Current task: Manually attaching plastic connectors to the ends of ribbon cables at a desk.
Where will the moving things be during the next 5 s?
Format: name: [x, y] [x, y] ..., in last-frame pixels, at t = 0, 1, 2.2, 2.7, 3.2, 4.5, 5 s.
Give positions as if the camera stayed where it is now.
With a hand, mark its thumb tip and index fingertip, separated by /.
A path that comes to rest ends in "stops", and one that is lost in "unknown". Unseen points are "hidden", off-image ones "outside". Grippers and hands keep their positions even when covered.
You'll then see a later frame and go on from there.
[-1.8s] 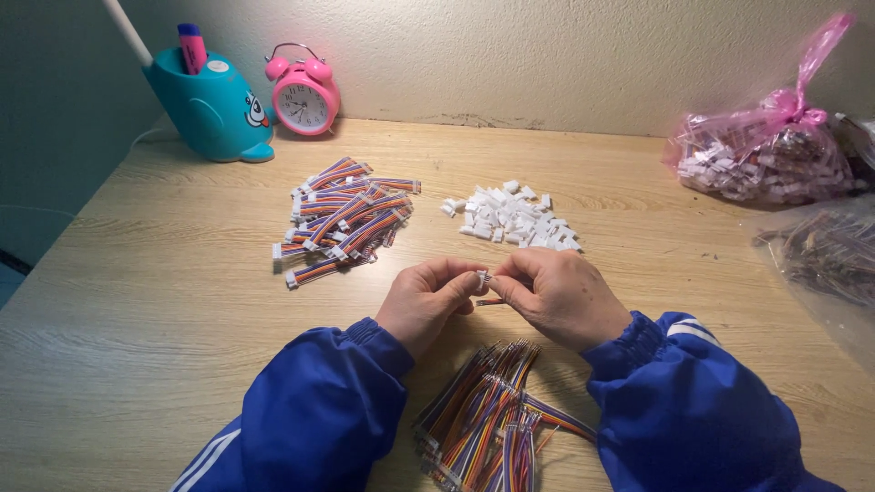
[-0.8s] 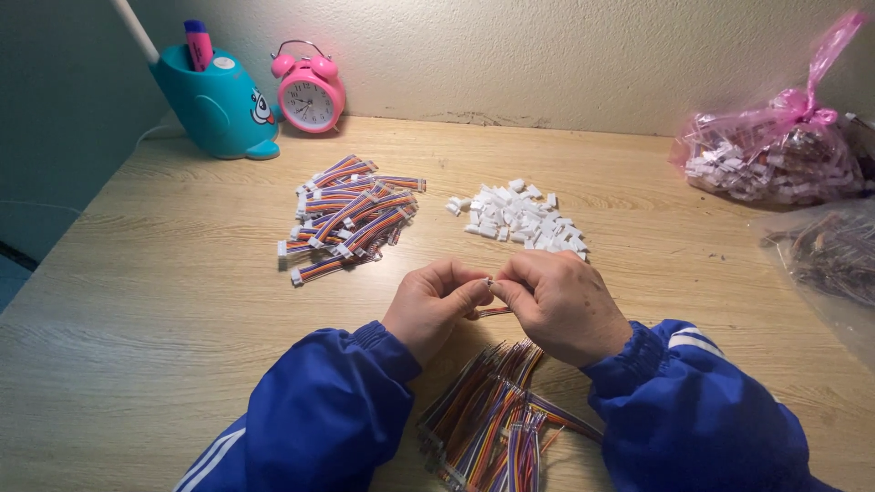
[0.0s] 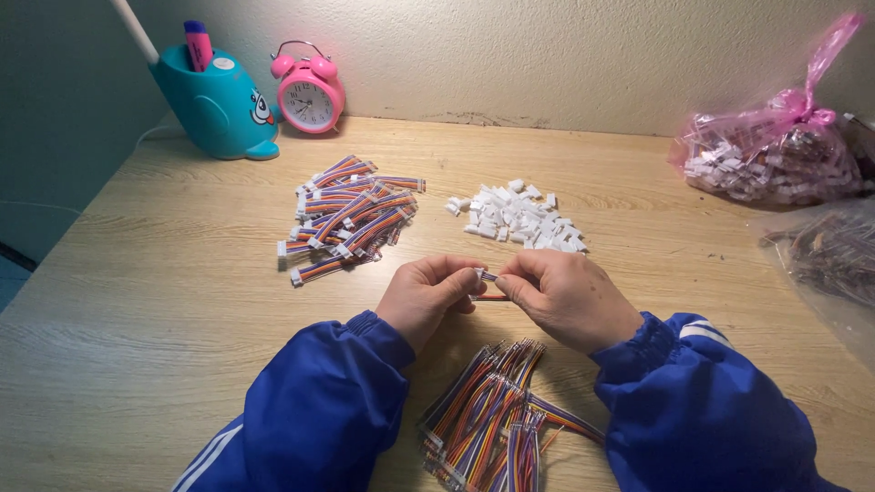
white plastic connector: [480, 273] [485, 283] [484, 280] [483, 275] [488, 282] [458, 243] [458, 282]
multicolored ribbon cable: [500, 295] [496, 312] [502, 307] [497, 303] [498, 312] [503, 248] [496, 285]
left hand: [477, 274]/[482, 267] [482, 282]/[483, 277] [484, 281]/[484, 277] [481, 275]/[484, 266] [488, 282]/[489, 275] [433, 239]/[433, 238] [465, 272]/[460, 280]
right hand: [499, 280]/[503, 289] [490, 291]/[501, 299] [497, 281]/[499, 291] [496, 288]/[497, 289] [494, 294]/[497, 295] [526, 248]/[525, 257] [519, 273]/[518, 285]

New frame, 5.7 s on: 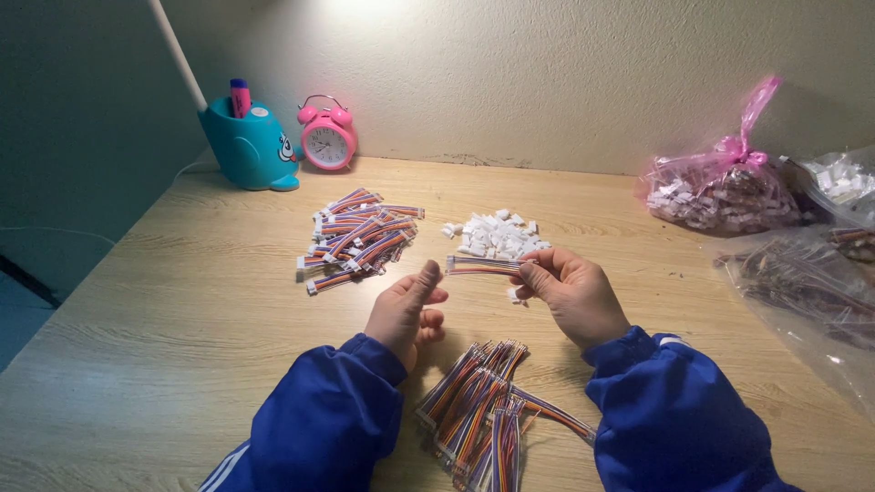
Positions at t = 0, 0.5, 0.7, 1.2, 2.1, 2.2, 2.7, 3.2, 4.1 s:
white plastic connector: [450, 264] [415, 281] [416, 282] [408, 283] [421, 271] [422, 272] [424, 271] [430, 275] [446, 278]
multicolored ribbon cable: [492, 267] [456, 284] [457, 284] [451, 285] [463, 279] [464, 280] [466, 281] [473, 284] [485, 288]
left hand: [435, 261]/[440, 280] [481, 284]/[474, 296] [481, 286]/[474, 299] [479, 284]/[472, 298] [464, 278]/[467, 289] [465, 278]/[467, 291] [466, 280]/[468, 293] [462, 279]/[465, 292] [477, 289]/[477, 301]
right hand: [518, 266]/[518, 264] [485, 282]/[486, 282] [492, 280]/[489, 284] [479, 295]/[487, 285] [487, 287]/[497, 280] [487, 287]/[497, 280] [485, 288]/[498, 278] [489, 290]/[504, 276] [481, 297]/[500, 276]

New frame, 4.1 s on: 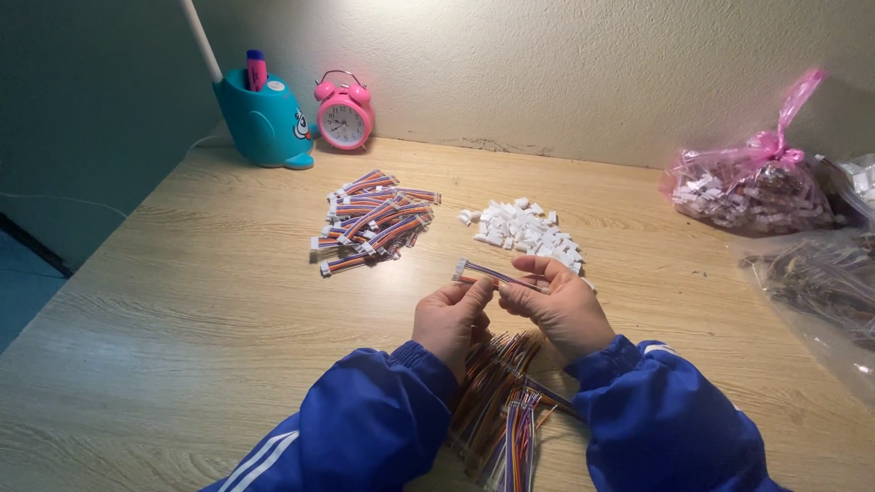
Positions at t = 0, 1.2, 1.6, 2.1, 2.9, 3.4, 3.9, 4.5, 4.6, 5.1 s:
white plastic connector: [462, 267] [473, 260] [465, 253] [458, 251] [464, 261] [478, 273] [483, 277] [485, 278] [484, 280] [472, 270]
left hand: [493, 279]/[492, 291] [483, 269]/[484, 278] [471, 260]/[473, 269] [465, 262]/[462, 269] [473, 268]/[472, 276] [489, 277]/[483, 284] [491, 281]/[489, 284] [474, 263]/[477, 272] [481, 268]/[482, 275] [468, 261]/[472, 258]
right hand: [497, 288]/[517, 267] [508, 289]/[531, 263] [507, 289]/[526, 266] [520, 289]/[534, 263] [523, 293]/[533, 270] [497, 288]/[492, 281] [498, 297]/[498, 298] [504, 290]/[509, 293] [502, 292]/[506, 295] [491, 285]/[499, 291]

